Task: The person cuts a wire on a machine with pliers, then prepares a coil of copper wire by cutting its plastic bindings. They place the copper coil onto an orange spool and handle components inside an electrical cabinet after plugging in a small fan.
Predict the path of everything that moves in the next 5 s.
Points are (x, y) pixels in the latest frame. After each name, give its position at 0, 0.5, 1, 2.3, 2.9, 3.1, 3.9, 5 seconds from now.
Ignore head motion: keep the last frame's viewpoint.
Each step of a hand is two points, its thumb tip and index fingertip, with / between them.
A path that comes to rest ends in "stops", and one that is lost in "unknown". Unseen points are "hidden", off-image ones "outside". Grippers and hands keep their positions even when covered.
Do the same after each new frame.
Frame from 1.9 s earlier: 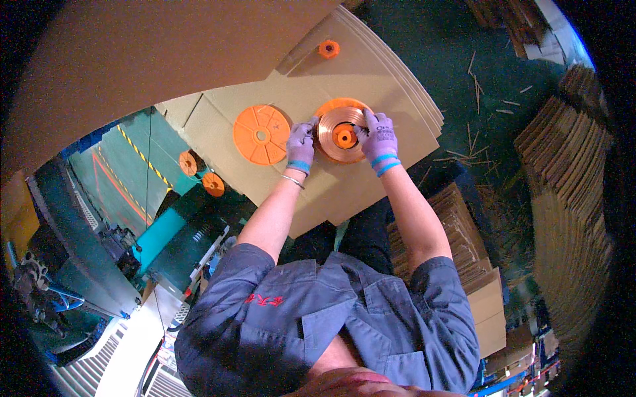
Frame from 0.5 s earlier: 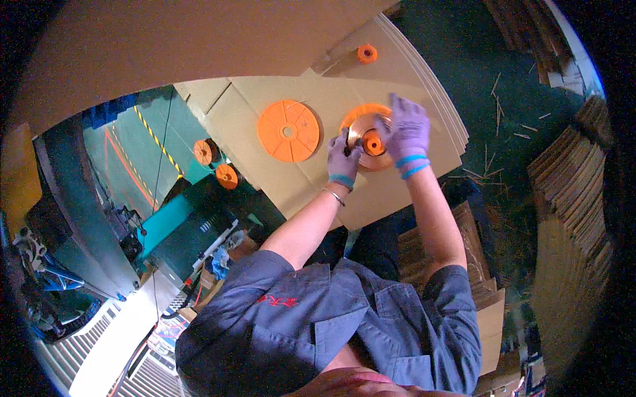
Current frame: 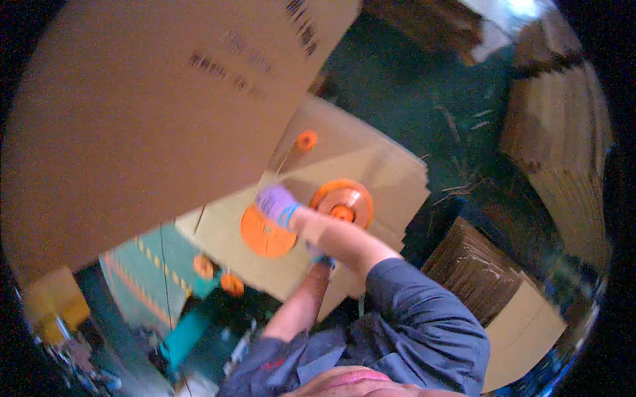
copper wire coil: (343, 207) (335, 214) (346, 233) hidden hidden hidden hidden hidden
orange ribbed spool disc: (268, 230) (267, 238) (298, 214) (336, 223) (337, 221) (338, 220) (335, 221) (337, 215)
small orange spool nut: (307, 140) (307, 140) (307, 140) (307, 140) (307, 140) (307, 140) hidden (333, 223)
left hand: (331, 225)/(320, 217) (325, 231)/(313, 224) (330, 232)/(317, 223) (304, 228)/(311, 221) (325, 249)/(316, 229) (329, 235)/(321, 224) (326, 228)/(321, 225) (326, 223)/(317, 222)
right hand: (265, 207)/(266, 208) (263, 223)/(258, 212) (321, 201)/(317, 199) (348, 212)/(362, 205) (348, 210)/(367, 203) (348, 210)/(366, 202) (335, 216)/(321, 202) (332, 234)/(342, 211)

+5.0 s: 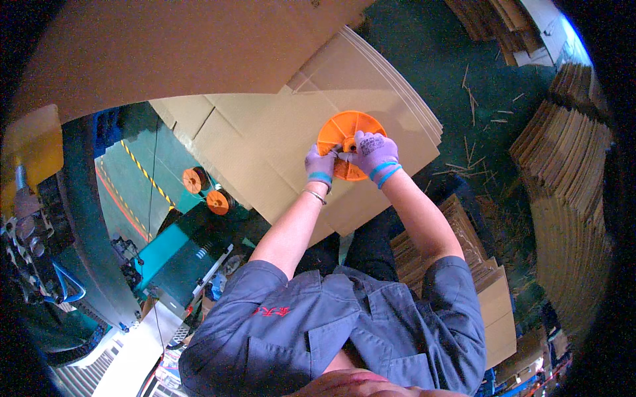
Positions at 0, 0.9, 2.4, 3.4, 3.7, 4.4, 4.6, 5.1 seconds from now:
right hand: (344, 158)/(361, 139) (347, 158)/(357, 145) (339, 210)/(338, 200) (341, 185)/(341, 177) (339, 188)/(340, 175) (342, 160)/(352, 143) (352, 157)/(346, 144) (346, 154)/(345, 140)

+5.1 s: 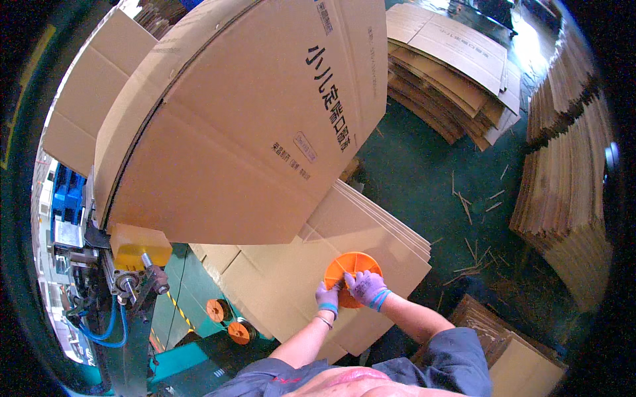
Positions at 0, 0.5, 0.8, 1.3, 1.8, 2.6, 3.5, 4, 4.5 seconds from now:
left hand: (341, 281)/(333, 281) (345, 275)/(337, 275) (342, 278)/(337, 276) (350, 274)/(343, 274) (298, 339)/(287, 334) outside outside outside outside
right hand: (352, 286)/(350, 275) (355, 287)/(351, 268) (358, 286)/(351, 272) (362, 286)/(360, 267) (371, 300)/(359, 285) (269, 362)/(265, 362) outside outside outside

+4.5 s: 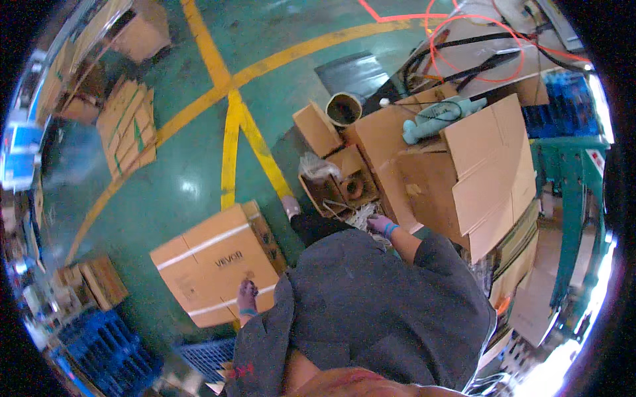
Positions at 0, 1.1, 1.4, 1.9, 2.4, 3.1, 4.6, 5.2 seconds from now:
small teal fan: (442, 117) (442, 117) (442, 117) (442, 117) (454, 115) (476, 100) (542, 188) (540, 195)
white plug with black cord: hidden hidden (390, 101) (390, 101) (390, 101) (397, 100) (432, 67) (472, 86)
left hand: (248, 286)/(247, 280) (225, 31)/(229, 28) (241, 41)/(247, 42) (301, 9)/(304, 11) (367, 6)/(372, 9) (428, 70)/(422, 69) (436, 22)/(441, 30) (480, 33)/(485, 43)
right hand: (368, 225)/(367, 222) (345, 117)/(349, 123) (317, 116)/(319, 117) (389, 107)/(400, 115) (444, 123)/(458, 135) (439, 68)/(452, 73) (571, 195)/(583, 206) (576, 200)/(581, 216)

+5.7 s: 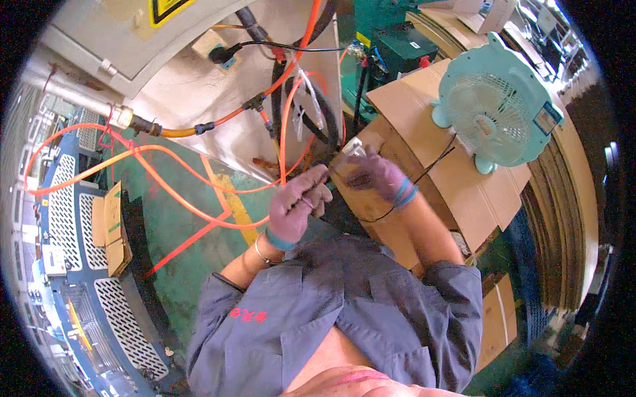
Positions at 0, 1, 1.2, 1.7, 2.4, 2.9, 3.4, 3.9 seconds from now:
white plug with black cord: (353, 149) (291, 111) (308, 113) (306, 102) (256, 61) (253, 62) stops
beige power socket box: (218, 51) (218, 51) (218, 51) (221, 57) (217, 66) (223, 64) (219, 65) (216, 65)
left hand: (313, 193)/(320, 169) (288, 152)/(275, 129) (289, 153)/(292, 133) (202, 67)/(215, 58) (198, 66)/(230, 61) (225, 73)/(223, 66) (208, 76)/(215, 61) (207, 69)/(217, 59)
right hand: (370, 150)/(351, 154) (291, 141)/(299, 111) (304, 123)/(298, 94) (306, 104)/(288, 92) (242, 79)/(242, 48) (240, 78)/(241, 50) (244, 77)/(237, 49) (252, 77)/(246, 62)

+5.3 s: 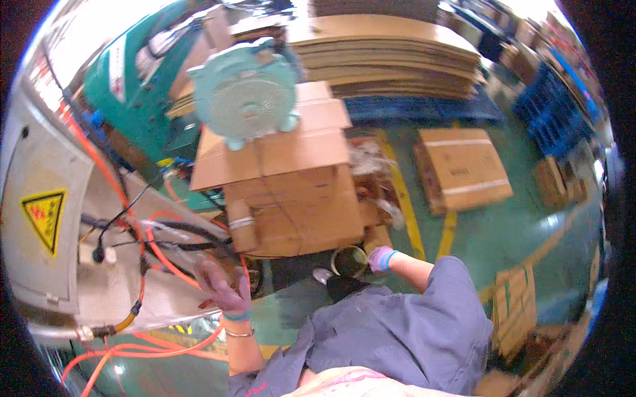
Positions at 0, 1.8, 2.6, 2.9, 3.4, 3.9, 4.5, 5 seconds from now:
yellow-green handled pliers: hidden hidden (317, 31) (317, 31) (321, 33) (311, 33) (239, 24) (228, 23)
left hand: (237, 276)/(203, 264) (385, 174)/(376, 178) (382, 122)/(373, 128) (356, 104)/(346, 109) (284, 81)/(276, 84) (258, 58)/(253, 62) (243, 31)/(237, 31) (230, 25)/(228, 27)
right hand: (370, 269)/(371, 264) (461, 155)/(460, 158) (392, 68)/(391, 70) (352, 52)/(349, 52) (321, 40)/(328, 37) (314, 39)/(317, 39) (242, 27)/(242, 28) (242, 22)/(239, 23)

